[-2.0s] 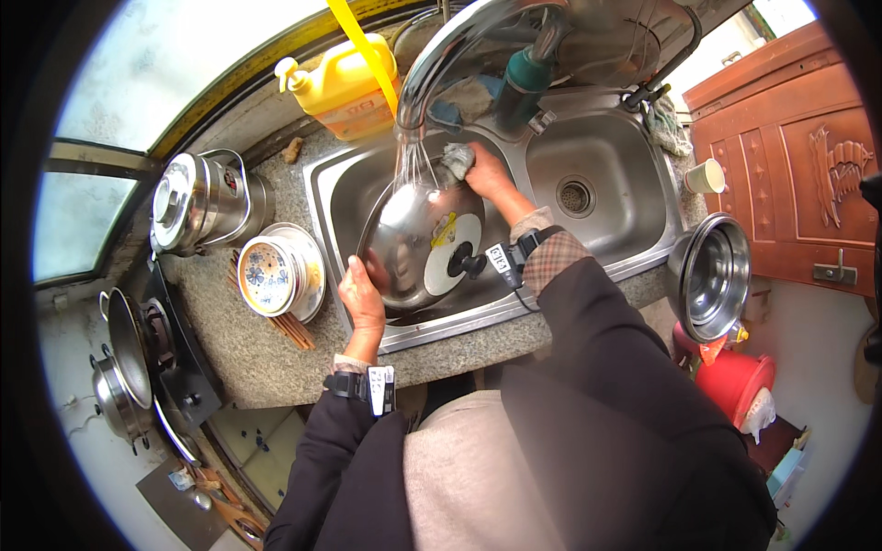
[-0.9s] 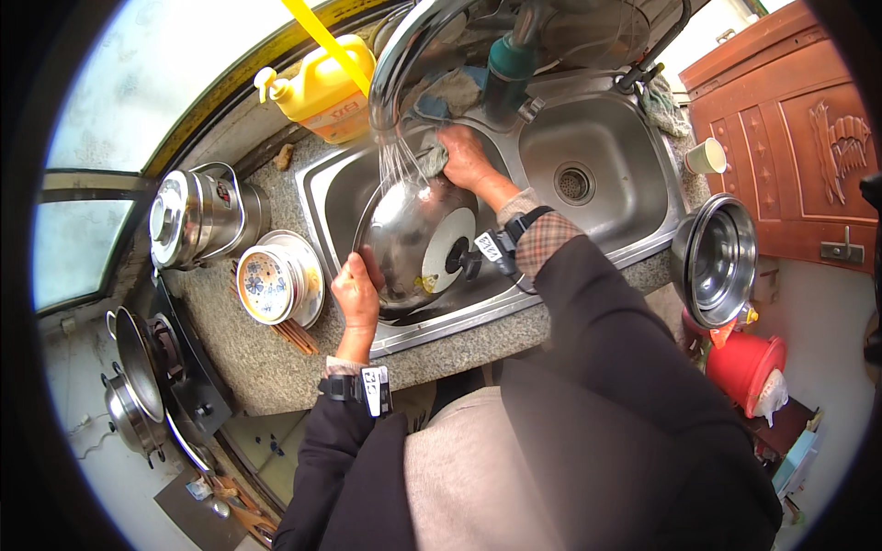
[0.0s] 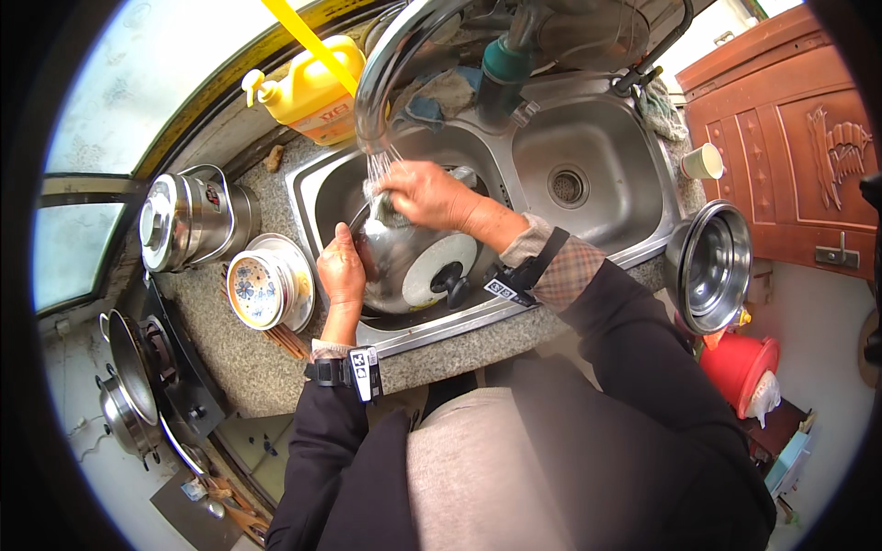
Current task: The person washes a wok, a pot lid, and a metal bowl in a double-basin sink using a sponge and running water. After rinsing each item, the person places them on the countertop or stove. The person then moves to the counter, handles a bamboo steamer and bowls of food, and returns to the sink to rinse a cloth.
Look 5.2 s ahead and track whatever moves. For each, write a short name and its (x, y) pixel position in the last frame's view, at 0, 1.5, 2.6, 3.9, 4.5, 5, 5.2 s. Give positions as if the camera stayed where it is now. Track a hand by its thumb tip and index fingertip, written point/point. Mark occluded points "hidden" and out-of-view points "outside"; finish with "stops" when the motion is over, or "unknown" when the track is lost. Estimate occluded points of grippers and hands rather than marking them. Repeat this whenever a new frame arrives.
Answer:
steel wok lid with black knob: (413, 255) (428, 267) (387, 245) (433, 254) (408, 232) (378, 244) (382, 245)
grey dishcloth: (384, 202) (398, 218) hidden hidden hidden hidden hidden
left hand: (340, 225)/(354, 251) (374, 213)/(380, 228) (326, 221)/(339, 243) (447, 331)/(438, 324) (351, 288)/(356, 281) (336, 314)/(322, 292) (344, 306)/(335, 296)
right hand: (396, 197)/(380, 192) (394, 223)/(411, 213) (377, 202)/(377, 170) (508, 241)/(510, 235) (480, 239)/(481, 242) (473, 221)/(476, 215) (472, 214)/(473, 209)

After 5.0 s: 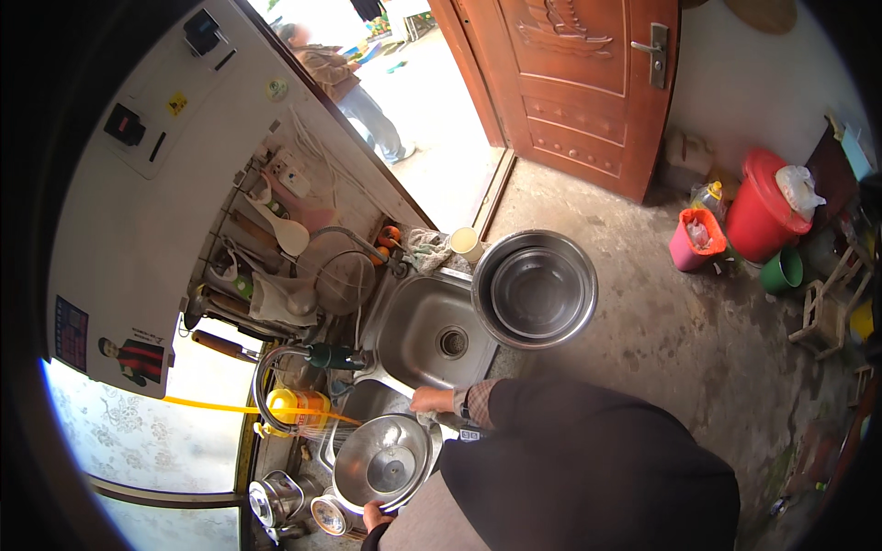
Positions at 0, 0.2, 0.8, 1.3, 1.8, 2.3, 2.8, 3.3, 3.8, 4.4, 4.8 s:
steel wok lid with black knob: (382, 463) (382, 462) (388, 459) (394, 453) (398, 454) (400, 457) (393, 463) (393, 468) (398, 460) (376, 464) (345, 476)
grey dishcloth: hidden hidden hidden (380, 421) (375, 455) (396, 428) (440, 477) (375, 422) (387, 490) (422, 433) (410, 412)
left hand: (396, 512)/(381, 505) (392, 505)/(386, 503) (402, 505)/(389, 502) (401, 494)/(401, 492) (411, 495)/(410, 494) (412, 497)/(413, 497) (403, 502)/(402, 498) (401, 507)/(399, 501) (402, 498)/(397, 490) (382, 504)/(368, 493) (352, 514)/(332, 501)
right hand: (415, 415)/(416, 410) (411, 413)/(413, 408) (402, 405)/(407, 406) (365, 415)/(359, 409) (385, 461)/(369, 450) (399, 420)/(387, 419) (449, 476)/(446, 479) (386, 426)/(385, 427) (398, 494)/(380, 486) (427, 424)/(420, 426) (364, 365)/(354, 345)

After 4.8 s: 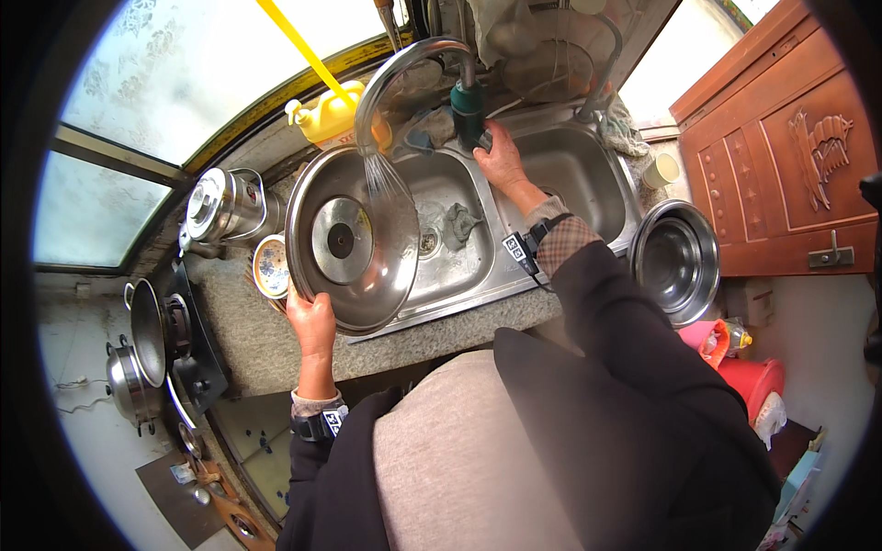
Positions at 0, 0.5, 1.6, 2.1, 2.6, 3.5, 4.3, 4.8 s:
steel wok lid with black knob: (351, 241) (342, 250) (466, 281) (503, 216) (471, 243) (430, 285) (236, 491) (185, 399)
left hand: (320, 293)/(307, 259) (322, 327)/(308, 303) (360, 319)/(372, 297) (347, 252)/(382, 280) (336, 296)/(369, 298) (318, 359)/(358, 354) (245, 512)/(261, 498) (259, 523)/(262, 513)
right hand: (478, 147)/(489, 120) (481, 187)/(469, 158) (560, 267)/(552, 259) (654, 241)/(631, 225) (594, 221)/(568, 219) (560, 247)/(540, 244) (321, 428)/(280, 401) (168, 383)/(157, 365)

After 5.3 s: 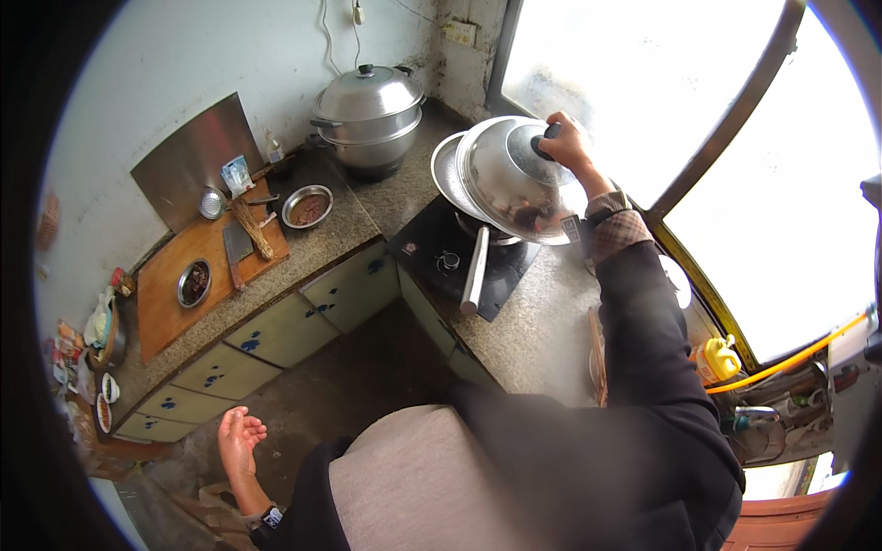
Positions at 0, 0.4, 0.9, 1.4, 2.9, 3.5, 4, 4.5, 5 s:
steel wok lid with black knob: (524, 179) (485, 178) (492, 177) (498, 175) (569, 195) (580, 221) (572, 220) (479, 170) (479, 175)
steel bowl of meat in broth: (307, 207) (307, 207) (307, 207) (307, 207) (340, 188) (476, 174) (483, 185) hidden hidden
left hand: (235, 409)/(244, 409) (240, 398)/(249, 400) (232, 338)/(239, 342) (271, 284)/(277, 288) (312, 201)/(320, 200) (452, 182)/(458, 183) (460, 194)/(461, 198) (306, 206)/(314, 208) (200, 313)/(204, 320)
right hand: (544, 141)/(550, 122) (506, 145)/(506, 129) (512, 145)/(513, 127) (525, 144)/(522, 126) (626, 185)/(635, 164) (632, 222)/(644, 198) (617, 215)/(628, 196) (503, 149)/(505, 134) (505, 153)/(505, 137)

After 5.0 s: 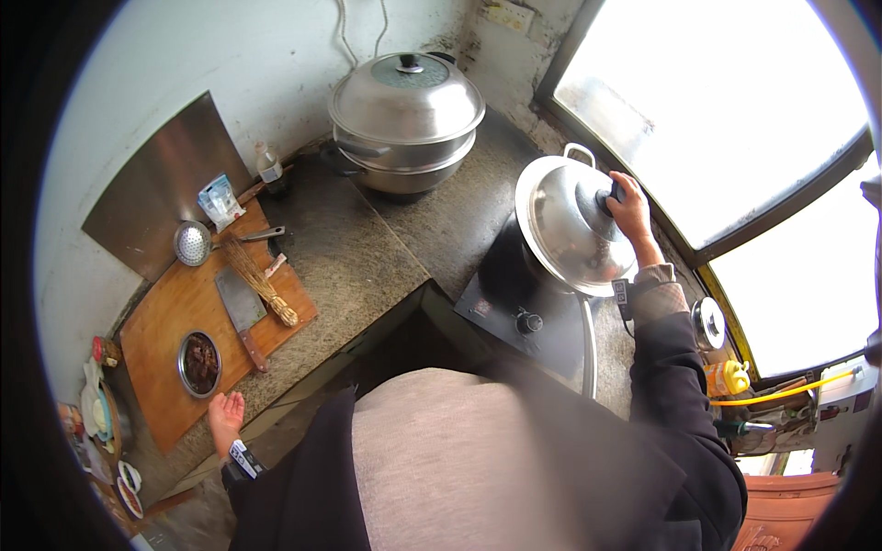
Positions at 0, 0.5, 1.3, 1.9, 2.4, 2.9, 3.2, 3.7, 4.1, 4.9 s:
steel bowl of dark cured meat: (198, 364) (200, 363) (190, 349) (231, 234) (358, 99) (381, 122) (377, 132) (367, 123) hidden hidden
domed steamer lid with glass center: (407, 96) (407, 96) (394, 102) (420, 55) (456, 41) (476, 46) (475, 53) (426, 68) (407, 103) (420, 87)
left hand: (220, 391)/(225, 394) (214, 386)/(218, 381) (190, 386)/(192, 378) (205, 276)/(214, 266) (314, 112)/(321, 117) (348, 115)/(350, 118) (343, 122)/(342, 126) (321, 122)/(333, 102) (257, 295)/(258, 277) (240, 468)/(236, 456)
right hand: (612, 198)/(613, 174) (612, 200)/(619, 173) (404, 68)/(408, 57) (433, 16)/(437, 9) (479, 0)/outside (506, 9)/(509, 1) (503, 17)/(506, 8) (444, 32)/(443, 21) (420, 58)/(417, 48) (424, 94)/(413, 59)

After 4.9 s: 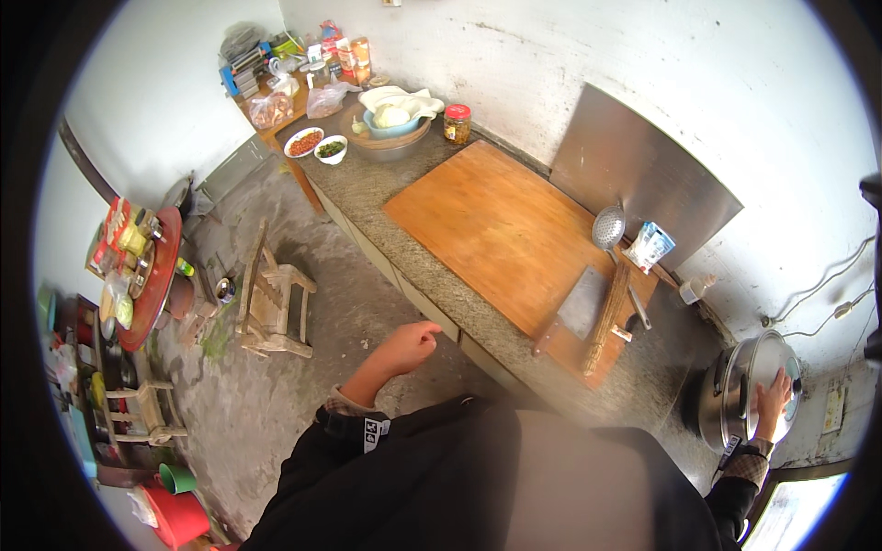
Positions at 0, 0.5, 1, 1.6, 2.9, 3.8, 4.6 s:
woven bamboo tray holding a blue colander and vegetables: (390, 124) (390, 124) (390, 124) (380, 120) (394, 97) (400, 96) (408, 97)
small white bowl of green peppers: (331, 149) (331, 149) (331, 149) (331, 149) (329, 147) (392, 146) (391, 143)
left hand: (432, 342)/(438, 331) (356, 333)/(359, 319) (308, 291)/(311, 279) (295, 202)/(301, 199) (323, 163)/(330, 165) (384, 150)/(387, 149) (303, 153)/(306, 154)
right hand: (763, 392)/(784, 369) (732, 337)/(752, 316) (533, 237)/(534, 230) (415, 144)/(418, 154) (442, 130)/(444, 129) (449, 131)/(452, 129) (456, 132)/(458, 131)

